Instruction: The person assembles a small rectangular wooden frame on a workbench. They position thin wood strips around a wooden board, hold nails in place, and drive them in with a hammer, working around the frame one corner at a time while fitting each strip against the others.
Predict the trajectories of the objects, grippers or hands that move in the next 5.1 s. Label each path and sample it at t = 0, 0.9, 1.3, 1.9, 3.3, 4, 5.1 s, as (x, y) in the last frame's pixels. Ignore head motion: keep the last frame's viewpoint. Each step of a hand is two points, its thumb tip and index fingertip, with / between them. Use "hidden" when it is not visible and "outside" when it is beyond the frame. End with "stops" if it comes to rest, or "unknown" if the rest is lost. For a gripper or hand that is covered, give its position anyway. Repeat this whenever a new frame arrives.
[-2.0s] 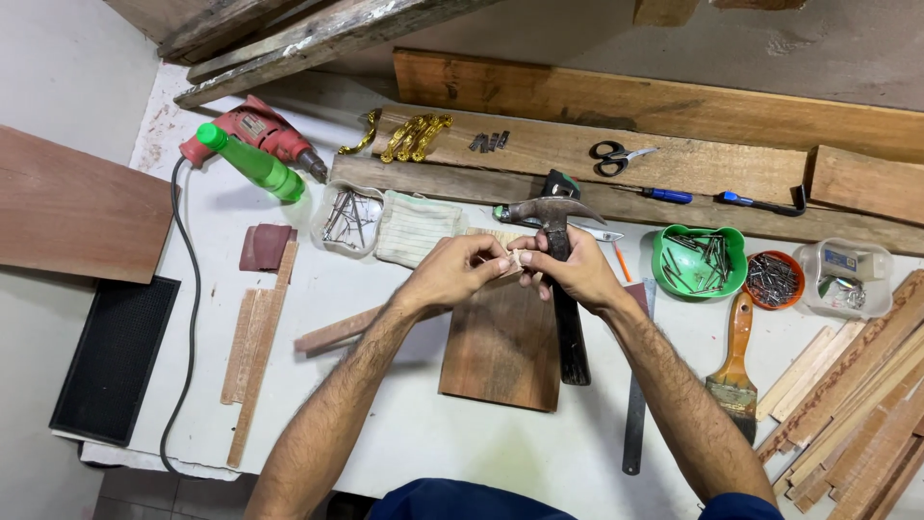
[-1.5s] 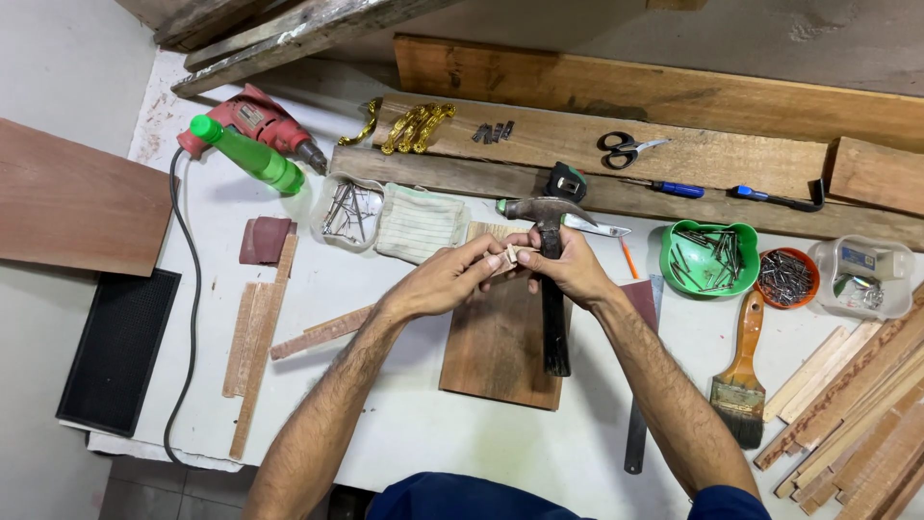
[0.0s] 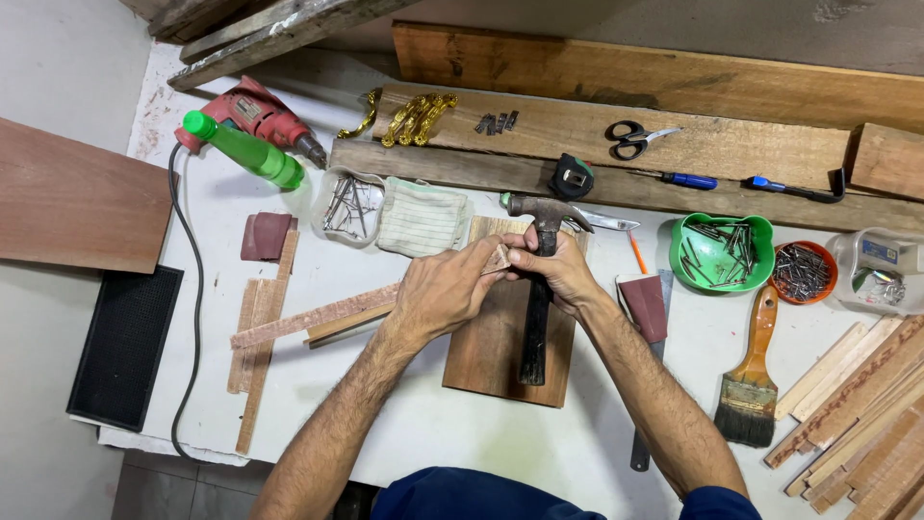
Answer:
claw hammer with black handle: (540, 286) (538, 289) (555, 288) (574, 285) (573, 301) (577, 310) (569, 287)
U-shaped wooden frame: (393, 303) (391, 310) (390, 311) (387, 317) (385, 321) (384, 321) (378, 313)
left hand: (501, 278)/(497, 237) (499, 279)/(493, 240) (495, 279)/(491, 242) (499, 280)/(492, 260) (502, 279)/(495, 250) (502, 278)/(495, 253) (488, 278)/(481, 239)
right hand: (514, 253)/(531, 248) (511, 255)/(529, 252) (538, 240)/(541, 245) (552, 297)/(563, 272) (552, 310)/(565, 284) (555, 310)/(564, 283) (523, 289)/(541, 255)

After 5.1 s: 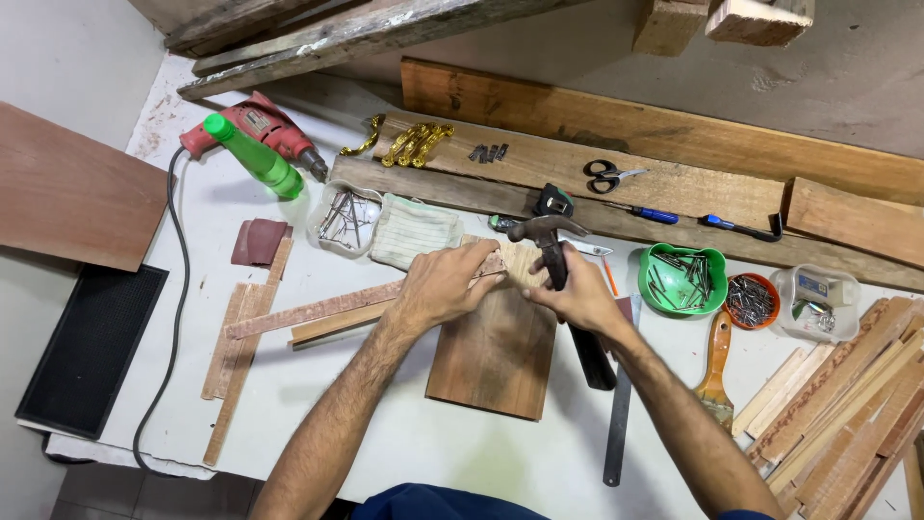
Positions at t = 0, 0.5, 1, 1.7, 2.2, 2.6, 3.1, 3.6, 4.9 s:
claw hammer with black handle: (566, 293) (533, 303) (553, 347) (547, 346) (559, 338) (569, 341) (575, 353) stops
U-shaped wooden frame: (390, 303) (413, 300) (440, 325) (423, 333) (425, 331) (426, 316) (430, 302) (394, 309) (394, 309)
left hand: (495, 278)/(491, 242) (478, 239)/(477, 215) (519, 277)/(523, 252) (509, 283)/(509, 265) (506, 294)/(503, 279) (509, 309)/(508, 289) (521, 322)/(529, 294) (664, 362)/(668, 351) (777, 312)/(787, 302)
right hand: (524, 293)/(541, 264) (491, 294)/(503, 267) (521, 321)/(532, 319) (523, 317)/(534, 315) (542, 310)/(558, 289) (550, 328)/(563, 303) (556, 340)/(574, 320) (693, 359)/(697, 350) (792, 316)/(795, 307)

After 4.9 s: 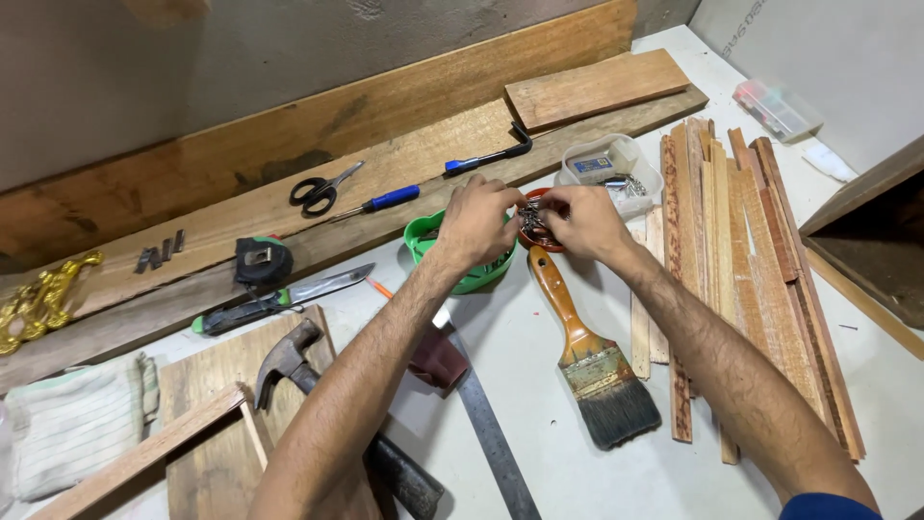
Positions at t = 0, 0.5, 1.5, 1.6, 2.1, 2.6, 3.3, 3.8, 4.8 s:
claw hammer with black handle: (346, 416) (346, 416) (328, 428) (315, 435) (286, 442) (285, 450) (285, 454) (288, 443) (294, 444)
U-shaped wooden frame: (166, 491) (166, 491) (215, 498) (216, 503) (208, 511) outside outside outside outside
small nail: hidden (417, 294) (224, 407) (227, 410) (223, 415) (212, 428) (210, 434) (216, 421) (221, 422)
left hand: (520, 222)/(521, 208) (411, 300)/(411, 284) (221, 405)/(220, 397) (226, 404)/(226, 400) (222, 411)/(222, 408) (208, 424)/(206, 414) (204, 434)/(202, 421) (209, 423)/(207, 414) (216, 423)/(211, 413)
right hand: (543, 218)/(541, 209) (423, 294)/(424, 285) (275, 396)/(302, 392) (262, 405)/(286, 401) (232, 443)/(262, 395) (231, 456)/(260, 399) (231, 461)/(260, 404) (237, 452)/(260, 400) (241, 450)/(264, 398)

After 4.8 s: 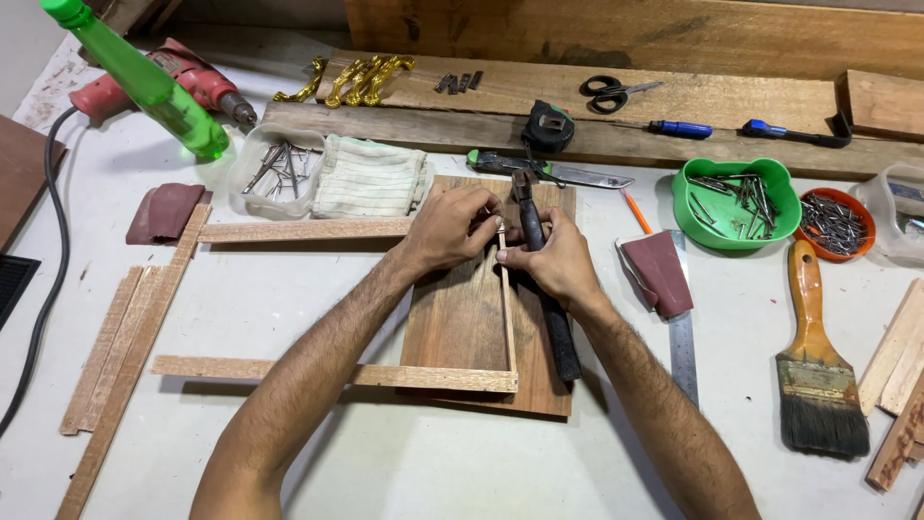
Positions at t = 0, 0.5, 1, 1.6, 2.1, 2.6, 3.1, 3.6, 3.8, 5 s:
claw hammer with black handle: (544, 274) (557, 274) (582, 289) (577, 286) (571, 281) (572, 290) (582, 278) (588, 280) (582, 293) (596, 282)
U-shaped wooden frame: (390, 303) (393, 305) (388, 305) (388, 302) (387, 298) (388, 302) (384, 304) (386, 312) (382, 320) (392, 337)
left hand: (497, 222)/(492, 213) (502, 228)/(499, 221) (501, 227)/(503, 219) (496, 225)/(501, 215) (486, 216)/(482, 200) (485, 219)/(481, 203) (482, 220)/(478, 209) (468, 259)/(465, 241) (452, 340)/(436, 314) (345, 413)/(352, 388)
right hand: (501, 256)/(526, 227) (521, 242)/(539, 234) (527, 244)/(543, 234) (525, 242)/(541, 242) (521, 243)/(540, 248) (519, 246)/(538, 251) (536, 236)/(552, 241) (553, 256)/(579, 239) (526, 266)/(557, 242) (444, 279)/(449, 234)

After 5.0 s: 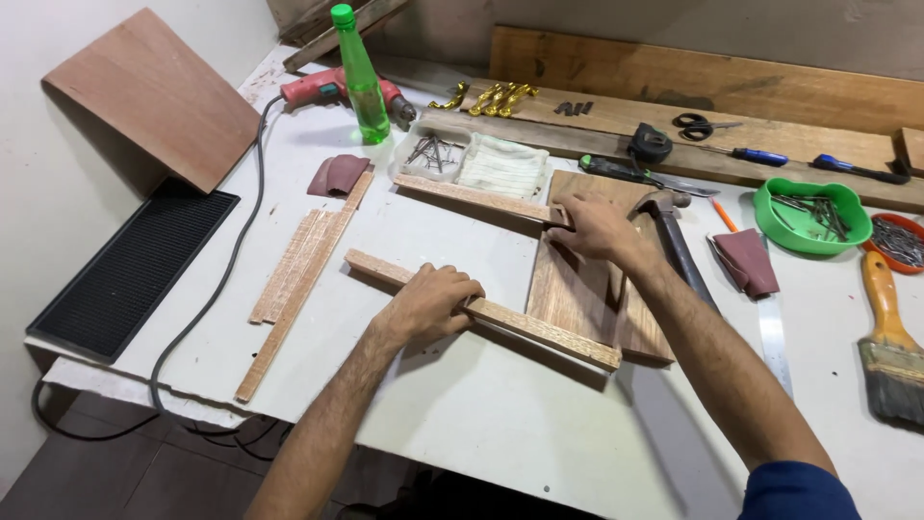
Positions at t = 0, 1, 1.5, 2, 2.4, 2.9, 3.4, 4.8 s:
claw hammer with black handle: (679, 253) (679, 253) (679, 253) (679, 253) (679, 253) (679, 253) (679, 253) (830, 330)
U-shaped wooden frame: (513, 267) (491, 303) (447, 302) (467, 271) (522, 267) (532, 266) (518, 275) (482, 264)
clear plastic tub of long nails: (432, 155) (432, 155) (432, 155) (432, 155) (432, 155) (411, 175) stops
left hand: (469, 320)/(474, 303) (409, 331)/(405, 325) (364, 344)/(369, 323) (373, 262)/(378, 255) (467, 187)/(475, 178) (501, 182)/(510, 161) (483, 221)/(479, 198) (769, 305)/(792, 275)
right hand: (553, 236)/(560, 203) (544, 270)/(543, 248) (503, 266)/(504, 243) (527, 247)/(533, 227) (586, 269)/(590, 263) (594, 257)/(613, 261) (586, 232)/(606, 216) (821, 338)/(836, 348)

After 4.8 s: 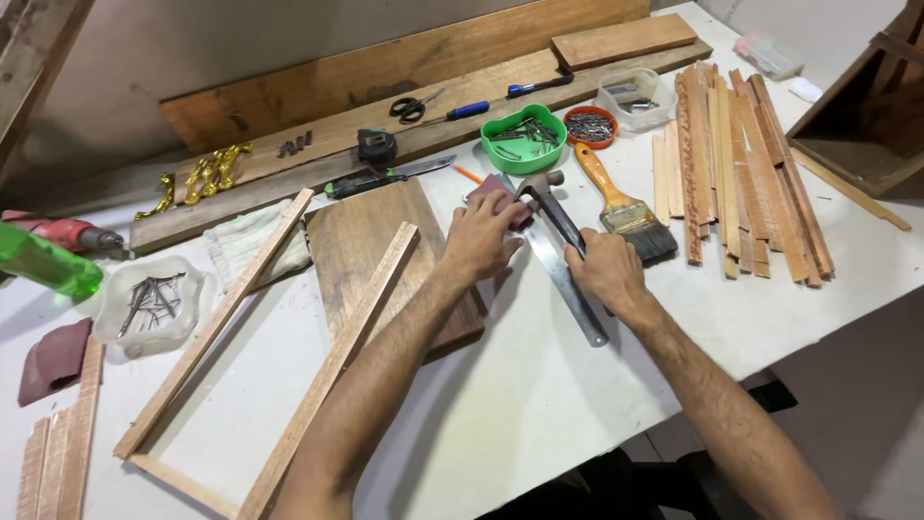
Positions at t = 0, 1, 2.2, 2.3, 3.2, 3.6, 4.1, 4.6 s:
U-shaped wooden frame: (257, 373) (264, 356) (243, 382) (241, 392) (190, 408) stops
folded maroon sandpaper: (501, 201) (487, 223) stops
short thin wood strip: (69, 465) (69, 465) (69, 465) (69, 465) (69, 465) outside outside outside
short thin wood strip: (33, 474) (33, 474) (33, 474) (33, 474) outside outside outside outside
left hand: (521, 244)/(522, 210) (352, 232)/(343, 202) (257, 316)/(245, 291) (196, 359)/(182, 340) outside outside outside outside
right hand: (566, 248)/(582, 247) (427, 249)/(403, 224) (327, 336)/(310, 300) (259, 363)/(240, 335) (11, 514)/outside (30, 510)/outside (25, 448)/(10, 447) (15, 492)/outside

